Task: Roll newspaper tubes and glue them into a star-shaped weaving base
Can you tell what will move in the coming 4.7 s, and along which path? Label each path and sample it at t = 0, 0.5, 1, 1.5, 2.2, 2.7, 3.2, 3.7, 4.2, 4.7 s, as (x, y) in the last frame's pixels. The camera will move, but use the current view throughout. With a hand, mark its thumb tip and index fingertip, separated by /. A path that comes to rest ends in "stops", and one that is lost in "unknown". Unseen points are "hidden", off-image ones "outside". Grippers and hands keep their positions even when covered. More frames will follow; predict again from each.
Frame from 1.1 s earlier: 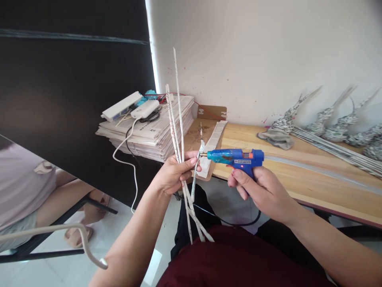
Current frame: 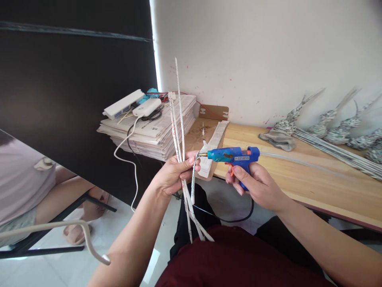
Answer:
blue hot glue gun: (238, 157) (240, 156) (235, 143) (197, 152) (189, 150) stops
bunch of white newspaper tubes: (181, 159) (179, 159) (172, 158) (138, 149) (146, 154) (185, 156) (214, 161) (228, 164) (231, 166) (226, 173)
newspaper tube with dark print: (201, 151) (197, 148) (191, 147) (158, 139) (174, 150) (230, 142) (257, 150) (255, 158) (249, 165) (245, 168)
left hand: (198, 160)/(200, 161) (195, 159)/(197, 156) (189, 159)/(191, 155) (156, 150)/(159, 142) (169, 163)/(173, 159) (207, 170)/(206, 171) (238, 183)/(229, 183) (249, 181)/(241, 181) (251, 182)/(244, 181) (247, 185)/(237, 189)
right hand: (234, 168)/(229, 175) (237, 166)/(231, 176) (233, 150)/(229, 160) (202, 155)/(198, 152) (177, 155)/(171, 158) (211, 154)/(212, 156) (240, 163)/(242, 167) (248, 178)/(252, 178) (247, 176)/(246, 177) (250, 182)/(240, 182)

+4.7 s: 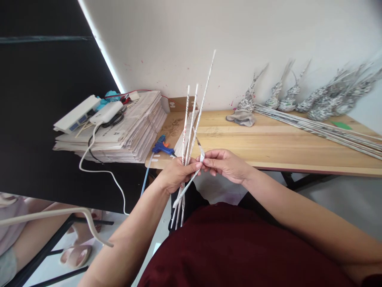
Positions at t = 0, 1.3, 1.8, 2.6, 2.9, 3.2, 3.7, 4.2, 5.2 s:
bunch of white newspaper tubes: (186, 159) (172, 171) (175, 166) (180, 166) (188, 168) (185, 171) (183, 166) (196, 133) (213, 146)
newspaper tube with dark print: (201, 150) (184, 167) (195, 150) (204, 151) (204, 156) (211, 151) (217, 144) (235, 143) (249, 139)
left hand: (204, 165)/(200, 170) (187, 182)/(185, 187) (192, 175)/(190, 176) (196, 178)/(193, 180) (195, 177)/(195, 176) (199, 179)/(197, 180) (199, 168)/(199, 171) (206, 112)/(204, 116) (219, 125)/(222, 127)
right hand: (204, 161)/(200, 163) (185, 172)/(183, 174) (189, 164)/(192, 167) (192, 167)/(197, 167) (192, 166)/(194, 165) (197, 160)/(196, 167) (207, 151)/(204, 162) (232, 145)/(237, 157) (248, 153)/(242, 163)

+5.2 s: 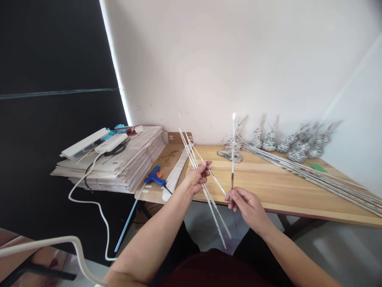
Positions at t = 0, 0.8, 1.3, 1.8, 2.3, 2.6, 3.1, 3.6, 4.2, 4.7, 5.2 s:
bunch of white newspaper tubes: (202, 181) (206, 174) (206, 177) (205, 179) (205, 179) (205, 178) (205, 179) (207, 179) (208, 183) (206, 182) (207, 173)
newspaper tube with dark print: (232, 177) (223, 191) (233, 190) (230, 200) (233, 204) (232, 206) (238, 201) (236, 206) (239, 211) (233, 202) (233, 197)
left hand: (208, 162)/(210, 163) (210, 156)/(216, 158) (210, 156)/(211, 159) (210, 156)/(213, 160) (208, 156)/(211, 159) (209, 156)/(213, 158) (207, 154)/(209, 157) (208, 153)/(212, 153) (207, 155)/(212, 157) (203, 153)/(208, 155) (205, 146)/(211, 146)
right hand: (231, 191)/(227, 200) (228, 197)/(233, 215) (244, 208)/(241, 216) (239, 216)/(244, 230) (243, 220)/(246, 235) (242, 218)/(250, 235) (257, 221)/(254, 233) (251, 223)/(254, 240) (251, 225)/(258, 243) (253, 229)/(250, 234) (247, 221)/(248, 220)

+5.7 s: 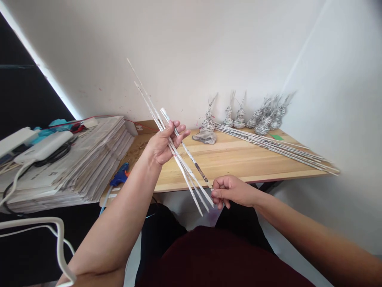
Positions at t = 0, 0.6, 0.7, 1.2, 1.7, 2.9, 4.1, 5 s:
bunch of white newspaper tubes: (175, 151) (187, 149) (188, 149) (186, 151) (186, 153) (187, 156) (190, 151) (189, 145)
newspaper tube with dark print: (200, 171) (192, 136) (190, 132) (189, 133) (193, 133) (199, 125) (189, 133) (184, 129)
crumpled grey cloth: (205, 138) (205, 138) (205, 138) (205, 138) (205, 138) (200, 132) (184, 129) (184, 129)
left hand: (172, 121)/(178, 123) (196, 127)/(198, 127) (196, 130)/(197, 129) (192, 134)/(193, 134) (190, 134)/(192, 133) (187, 136)/(191, 135) (188, 129)/(194, 126) (181, 128)/(184, 126)
right hand: (211, 193)/(217, 196) (195, 147)/(201, 149) (191, 143)/(197, 146) (191, 146)/(195, 151) (194, 142)/(196, 148) (201, 133)/(198, 136) (197, 139)/(196, 139) (191, 146)/(194, 153)

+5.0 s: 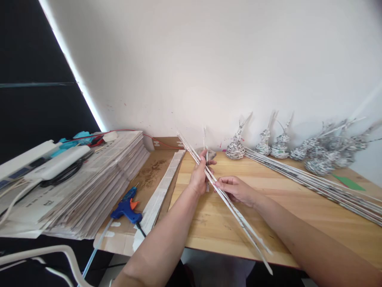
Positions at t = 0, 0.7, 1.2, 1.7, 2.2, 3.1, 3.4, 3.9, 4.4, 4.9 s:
newspaper tube with dark print: (207, 155) (197, 157) (204, 156) (204, 156) (199, 154) (201, 154) (199, 153) (198, 154) hidden hidden
left hand: (203, 155)/(206, 151) (200, 154)/(200, 157) (208, 157)/(207, 155) (206, 155)/(207, 156) (204, 154)/(205, 159) (208, 156)/(211, 158) (206, 155)/(209, 156) (208, 156)/(210, 157) (201, 153)/(203, 157) (201, 153)/(202, 158)
right hand: (215, 183)/(217, 192) (224, 174)/(221, 181) (219, 178)/(216, 176) (215, 182)/(220, 193) (220, 173)/(221, 183) (217, 176)/(219, 186) (217, 176)/(219, 186) (216, 178)/(218, 187) (220, 185)/(222, 190) (218, 185)/(223, 191)

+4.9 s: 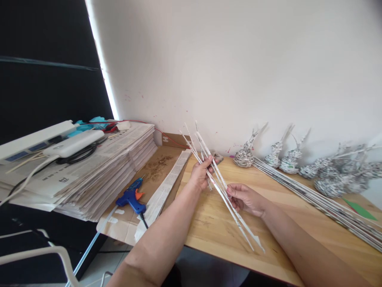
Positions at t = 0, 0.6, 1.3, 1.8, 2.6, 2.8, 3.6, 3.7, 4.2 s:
right hand: (226, 190)/(230, 196) (229, 189)/(230, 191) (227, 189)/(231, 194) (226, 190)/(225, 190) (224, 190)/(228, 196) (225, 188)/(228, 193) (222, 189)/(222, 188) (222, 188)/(223, 187) (224, 185)/(226, 185)

